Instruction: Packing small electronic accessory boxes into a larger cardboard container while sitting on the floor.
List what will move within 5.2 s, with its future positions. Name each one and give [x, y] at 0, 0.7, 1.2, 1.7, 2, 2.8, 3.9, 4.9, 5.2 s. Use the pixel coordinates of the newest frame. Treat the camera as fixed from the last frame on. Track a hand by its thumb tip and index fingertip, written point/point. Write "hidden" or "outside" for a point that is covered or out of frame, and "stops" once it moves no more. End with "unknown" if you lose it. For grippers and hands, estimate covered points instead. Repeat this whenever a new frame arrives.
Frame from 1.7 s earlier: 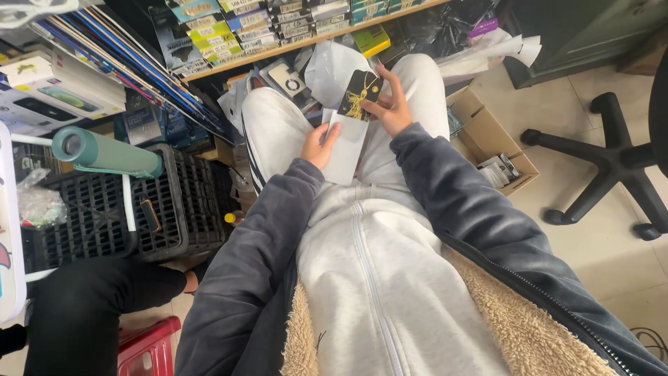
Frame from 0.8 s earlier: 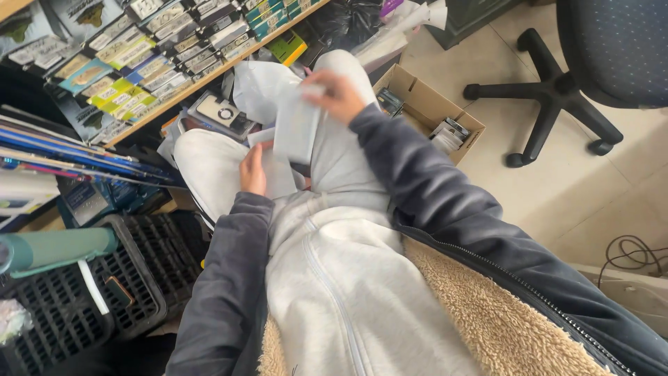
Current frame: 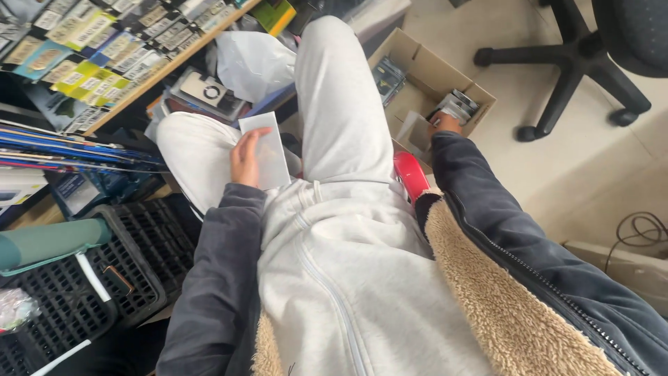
black screen protector with gold logo: hidden hidden hidden hidden hidden hidden [268, 93] [266, 106] [261, 111]
left hand: [256, 131]/[268, 127] [259, 136]/[268, 129] [260, 141]/[260, 127] [264, 136]/[245, 118] [269, 136]/[269, 139] [269, 137]/[269, 143] [263, 138]/[264, 140] [258, 137]/[263, 140] [259, 136]/[253, 132]
right hand: [429, 126]/[430, 122] [443, 129]/[440, 125] [341, 40]/[336, 35] [268, 105]/[264, 107] [271, 110]/[272, 113] [263, 113]/[266, 112] [261, 92]/[269, 98] [262, 99]/[267, 99] [255, 100]/[260, 57]

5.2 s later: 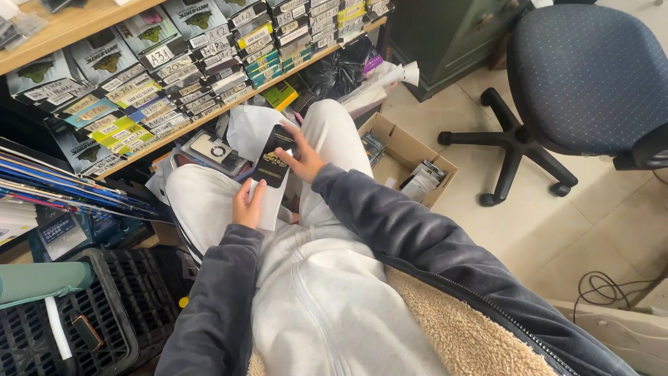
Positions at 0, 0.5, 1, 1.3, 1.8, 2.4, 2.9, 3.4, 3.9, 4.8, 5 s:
white protective sleeve: [267, 205] [268, 203] [263, 204] [263, 203] [263, 203] [266, 203] [270, 196] [271, 195] [269, 195] [273, 190] [266, 194]
black screen protector with gold logo: [276, 156] [275, 155] [272, 155] [270, 156] [270, 157] [270, 154] [271, 151] [268, 151] [266, 152] [265, 149] [256, 151]
left hand: [266, 181]/[260, 178] [263, 179]/[259, 174] [263, 180]/[255, 174] [264, 179]/[251, 176] [261, 181]/[253, 176] [265, 175]/[252, 176] [261, 178]/[256, 174] [262, 176]/[254, 174] [260, 173]/[253, 170] stops
right hand: [273, 146]/[280, 115] [269, 165]/[261, 149] [263, 171]/[252, 160] [263, 174]/[255, 160] [265, 167]/[256, 155] [266, 187]/[257, 171] [266, 182]/[253, 169] [262, 175]/[251, 165] [263, 171]/[253, 160] [281, 152]/[278, 134] [267, 181]/[256, 174]

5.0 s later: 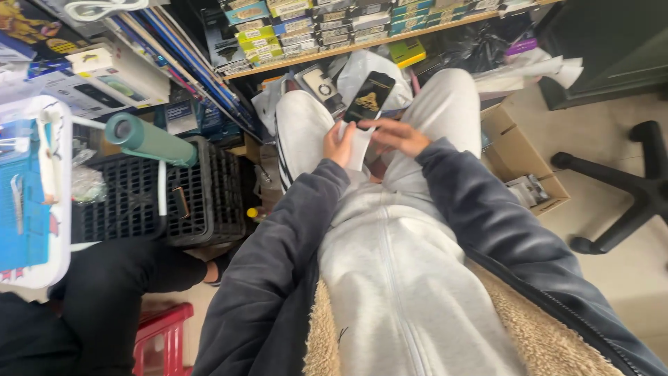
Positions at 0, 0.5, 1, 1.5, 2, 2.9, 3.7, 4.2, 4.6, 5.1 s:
white protective sleeve: [357, 146] [364, 151] [365, 154] [368, 154] [370, 154] [363, 150] [359, 145] [364, 152] [363, 151] [373, 152]
black screen protector with gold logo: [368, 100] [382, 106] [388, 110] [389, 111] [391, 110] [384, 106] [375, 101] [385, 109] [387, 108] [389, 101]
left hand: [357, 121]/[348, 119] [363, 125]/[361, 126] [367, 130]/[364, 128] [369, 130]/[361, 124] [369, 129]/[365, 126] [364, 125]/[359, 120] [359, 121]/[352, 115] [365, 129]/[362, 125] [363, 127]/[361, 123] [379, 130]/[378, 133]
right hand: [372, 133]/[363, 123] [392, 107]/[402, 84] [394, 102]/[411, 74] [398, 104]/[404, 79] [397, 103]/[407, 80] [389, 109]/[389, 89] [379, 123]/[371, 109] [397, 104]/[410, 81] [390, 108]/[390, 90] [389, 107]/[386, 104]

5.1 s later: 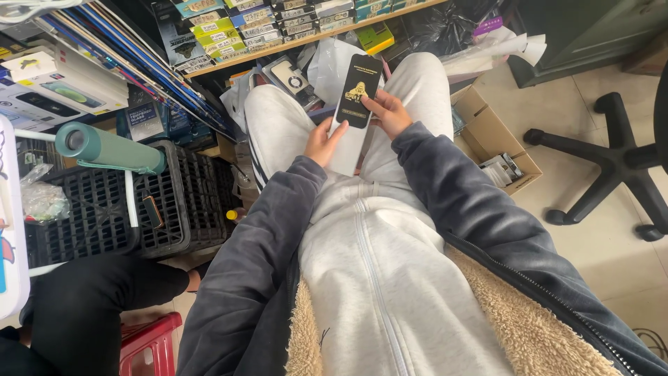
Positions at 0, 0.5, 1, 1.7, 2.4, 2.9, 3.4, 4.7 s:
white protective sleeve: [347, 144] [344, 140] [345, 141] [341, 136] [488, 145] [467, 183] [466, 183] hidden
black screen protector with gold logo: [358, 91] [384, 74] [361, 87] hidden hidden hidden hidden hidden
stack of white sleeved screen protectors: [495, 173] [495, 173] [495, 173] [495, 173] [495, 173] [495, 173] [495, 173] [447, 190]
left hand: [350, 122]/[350, 125] [343, 121]/[342, 125] [341, 120]/[344, 123] [334, 114]/[338, 123] [350, 126]/[354, 129] [356, 132]/[359, 132] [354, 132]/[356, 133] [360, 125]/[364, 128]
right hand: [359, 97]/[356, 94] [377, 83]/[383, 78] [360, 101]/[364, 94] [349, 113]/[354, 111] [505, 145]/[510, 141] [477, 186]/[482, 182] [473, 184]/[505, 171] [455, 202]/[455, 193]

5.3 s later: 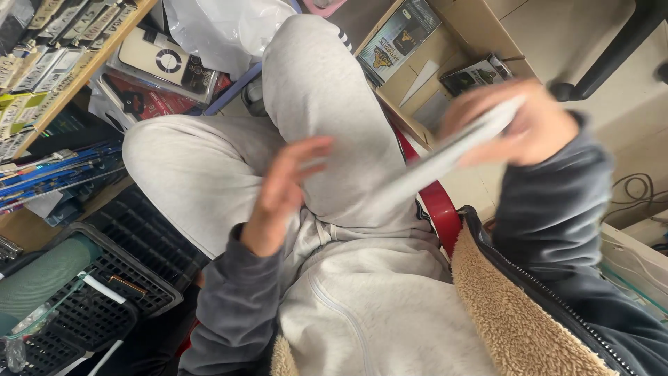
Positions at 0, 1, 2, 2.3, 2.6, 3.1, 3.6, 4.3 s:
stack of white sleeved screen protectors: [444, 159] [363, 192] [368, 188] [363, 189] [352, 202] [291, 158] [259, 161] [296, 182]
white sleeved screen protector: hidden [433, 111] [412, 104] [457, 61] [507, 39] [311, 183] [281, 175] [315, 191]
left hand: [302, 188]/[324, 143] [372, 203]/[392, 199] [378, 195]/[402, 194] [373, 194]/[398, 194] [350, 207]/[392, 205] [293, 165]/[313, 149] [267, 162]/[312, 145] [314, 200]/[338, 182]
right hand: [457, 165]/[448, 136] [414, 114]/[449, 117] [413, 100]/[422, 99] [459, 73]/[458, 76] [471, 83]/[473, 107] [319, 206]/[320, 217] [301, 217]/[289, 194] [331, 126]/[335, 132]

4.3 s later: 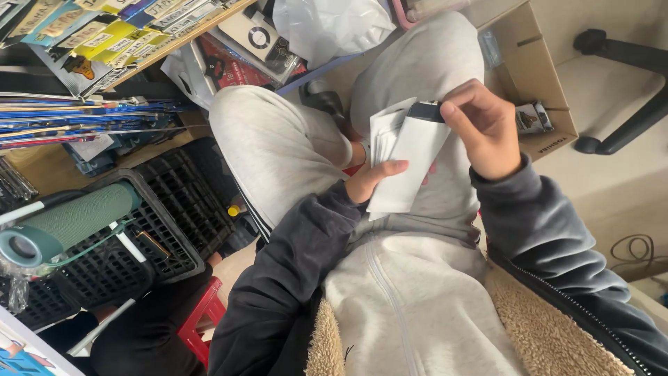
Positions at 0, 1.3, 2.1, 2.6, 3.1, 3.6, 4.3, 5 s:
stack of white sleeved screen protectors: [388, 151] [373, 144] [400, 146] [397, 142] [404, 134] [405, 142] [400, 161] [364, 157]
white sleeved screen protector: [411, 160] [399, 165] [407, 160] [403, 156] [410, 148] [409, 155] [405, 173] hidden
screen protector retail box: [530, 118] [530, 118] [506, 127] [472, 139] [473, 138] [552, 83] [626, 84] [469, 86]
left hand: [412, 166]/[431, 157] [384, 150]/[421, 161] [404, 139]/[431, 147] [398, 135]/[429, 142] [405, 128]/[431, 140] [407, 133]/[436, 140] [409, 152]/[436, 151] [354, 136]/[360, 95]
right hand: [446, 101]/[446, 108] [434, 109]/[434, 113] [513, 131]/[543, 114] [473, 143]/[492, 124] [474, 129]/[472, 126] [569, 91]/[571, 94] [631, 91]/[552, 46] [497, 92]/[528, 81]

